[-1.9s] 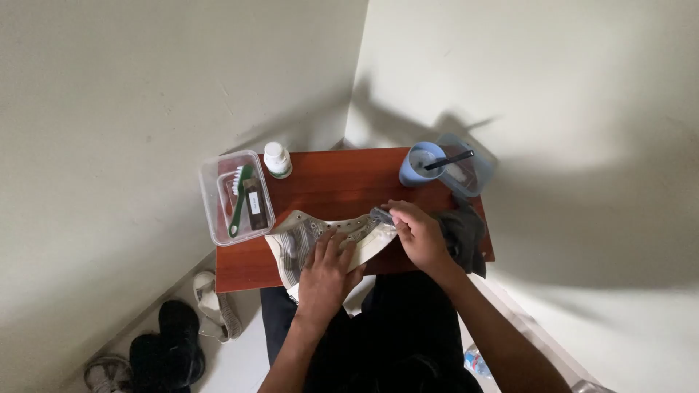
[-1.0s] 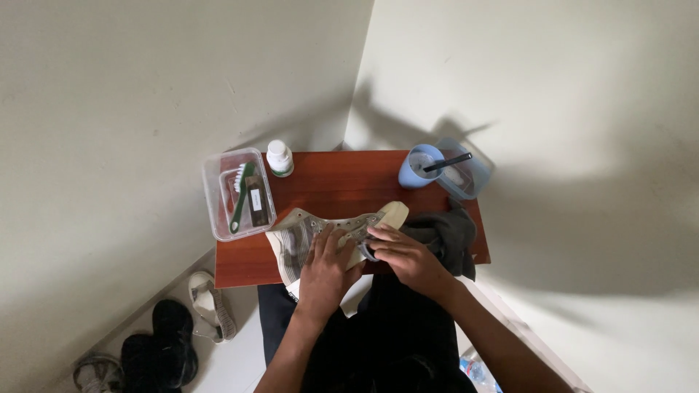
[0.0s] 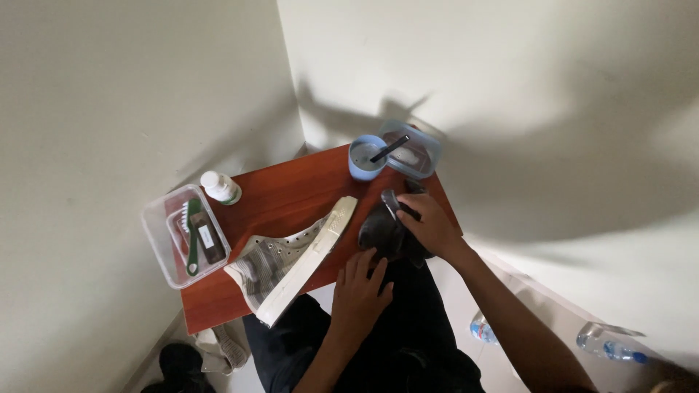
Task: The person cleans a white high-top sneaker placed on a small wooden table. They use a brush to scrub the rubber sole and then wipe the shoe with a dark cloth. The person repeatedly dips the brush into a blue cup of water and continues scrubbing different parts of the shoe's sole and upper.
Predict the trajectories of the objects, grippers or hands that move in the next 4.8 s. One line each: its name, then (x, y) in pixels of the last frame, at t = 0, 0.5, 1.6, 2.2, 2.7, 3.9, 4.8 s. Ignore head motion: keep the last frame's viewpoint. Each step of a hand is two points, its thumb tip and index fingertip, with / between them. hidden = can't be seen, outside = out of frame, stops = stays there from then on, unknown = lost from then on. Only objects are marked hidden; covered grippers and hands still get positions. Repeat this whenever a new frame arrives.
dark grey cloth: (389, 227) (399, 222) (362, 227) (348, 218) (359, 212) (382, 227) (397, 219)
left hand: (389, 283)/(383, 260) (388, 277)/(382, 252) (374, 263)/(372, 258) (290, 276)/(283, 262) (289, 273)/(281, 259) (333, 270)/(298, 248) (399, 273)/(398, 238)
right hand: (400, 212)/(396, 199) (435, 252)/(429, 234) (396, 239)/(394, 228) (306, 274)/(297, 255) (337, 224)/(326, 205) (396, 210)/(395, 204) (389, 149)/(379, 138)

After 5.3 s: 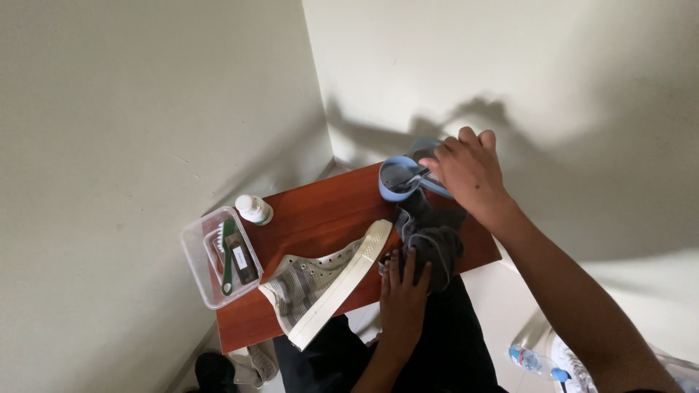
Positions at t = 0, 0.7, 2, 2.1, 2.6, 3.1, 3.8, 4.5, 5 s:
dark grey cloth: (428, 242) (414, 269) stops
black toothbrush: (422, 175) (421, 178) (393, 252) (407, 233) (405, 244) (407, 239) (395, 261) (393, 239) (399, 253)
left hand: (426, 285)/(429, 263) (441, 313)/(428, 285) (365, 294)/(342, 280) (364, 294)/(341, 279) (366, 295)/(343, 276) (365, 295)/(344, 283) (370, 296)/(348, 286) (369, 304)/(351, 286) (372, 302)/(350, 286)
right hand: (424, 162)/(450, 169) (433, 169)/(465, 190) (396, 232)/(423, 240) (415, 214)/(439, 228) (414, 225)/(437, 237) (415, 224)/(437, 235) (391, 252)/(422, 250) (391, 221)/(421, 226) (399, 236)/(427, 243)

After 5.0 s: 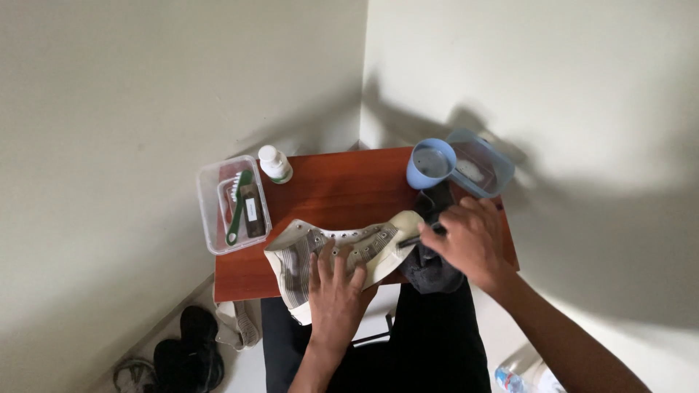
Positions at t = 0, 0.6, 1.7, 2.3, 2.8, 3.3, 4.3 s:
white striped high-top sneaker: (334, 251) (332, 250) (323, 252) (326, 253) (326, 253) (326, 253) (318, 252)
dark grey cloth: (430, 262) (430, 262) (430, 262) (430, 262) (445, 237) (452, 239) (415, 224)
black toothbrush: (417, 239) (424, 228) (459, 162) (457, 158) stops
left hand: (377, 284)/(360, 262) (375, 273)/(352, 257) (380, 266)/(366, 247) (427, 285)/(426, 272) (434, 287)/(426, 265) (463, 291)/(439, 260) (320, 266)/(315, 256)
right hand: (422, 221)/(449, 235) (432, 212)/(453, 231) (457, 164)/(472, 163) (453, 166)/(440, 159) (460, 234)/(457, 224) (491, 237)/(489, 232) (360, 253)/(362, 224)

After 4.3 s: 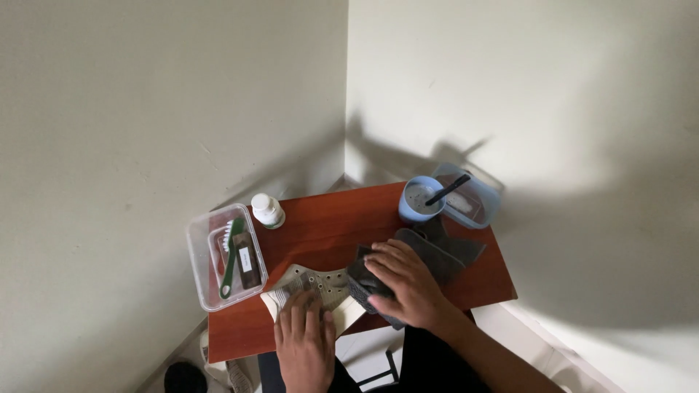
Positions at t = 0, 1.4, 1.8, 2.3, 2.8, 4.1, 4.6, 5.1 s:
dark grey cloth: (421, 262) (415, 266) (445, 280) (438, 262) (424, 269) (399, 295) (361, 327) (419, 319)
left hand: (326, 311)/(319, 300) (323, 312)/(318, 301) (327, 310)/(319, 297) (327, 314)/(320, 300) (326, 308)/(317, 297) (396, 336)/(376, 314) (304, 365)/(288, 350) (306, 361)/(280, 350)
right hand: (367, 295)/(365, 264) (374, 297)/(359, 290) (499, 260)/(498, 246) (383, 260)/(377, 251) (395, 311)/(390, 305) (415, 273)/(411, 262) (297, 359)/(288, 357) (466, 276)/(461, 265)

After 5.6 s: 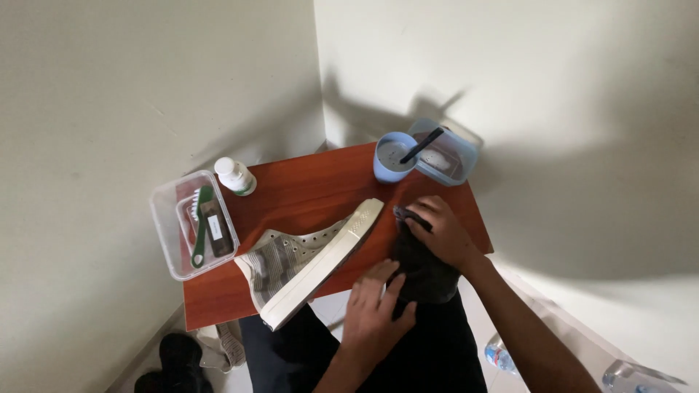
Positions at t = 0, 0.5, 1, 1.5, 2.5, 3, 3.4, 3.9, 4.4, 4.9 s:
white striped high-top sneaker: (301, 260) (301, 260) (304, 256) (308, 259) (319, 211) (323, 197) (319, 204) stops
dark grey cloth: (424, 262) (436, 241) (428, 222) (423, 213) (433, 222) stops
black toothbrush: (421, 145) (421, 145) (421, 145) (421, 145) (421, 145) (421, 145) (421, 145) (408, 154) (428, 157) (434, 162)
left hand: (414, 300)/(403, 277) (434, 242)/(429, 240) (393, 243)/(372, 223) (374, 255)/(358, 239) (334, 257)/(337, 252) (326, 239)/(328, 235) (330, 264)/(321, 243) (396, 221)/(391, 203) (395, 178)/(388, 157) (398, 174)/(390, 157)
right hand: (408, 220)/(407, 207) (449, 286)/(461, 242) (451, 261)/(453, 211) (410, 256)/(427, 215) (377, 268)/(382, 248) (353, 268)/(366, 238) (362, 270)/(368, 231) (413, 148)/(418, 137) (441, 162)/(452, 153) (455, 165)/(456, 172)

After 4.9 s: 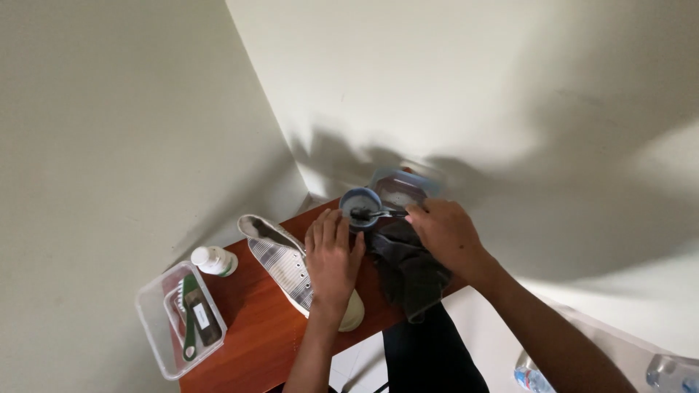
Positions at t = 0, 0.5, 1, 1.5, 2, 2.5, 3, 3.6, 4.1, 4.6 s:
white striped high-top sneaker: (291, 271) (291, 271) (291, 271) (291, 271) (299, 270) (297, 272) (300, 272) (305, 267) (305, 270) (305, 275)
black toothbrush: (393, 213) (422, 194) (410, 205) (419, 190) (424, 191) (417, 200) (426, 195) (387, 308) (384, 313) (378, 320)
left hand: (360, 233)/(348, 219) (380, 226)/(368, 212) (376, 231)/(364, 216) (371, 240)/(362, 227) (332, 297)/(328, 287) (327, 309)/(318, 294) (345, 340)/(323, 303) (340, 326)/(330, 304) (345, 330)/(335, 307) (341, 330)/(334, 313)
right hand: (410, 214)/(414, 219) (439, 202)/(439, 198) (427, 210)/(426, 210) (441, 199)/(437, 204) (447, 200)/(443, 185) (440, 204)/(430, 207) (447, 203)/(442, 208) (392, 306)/(416, 292) (387, 309)/(416, 296) (377, 317)/(411, 305)

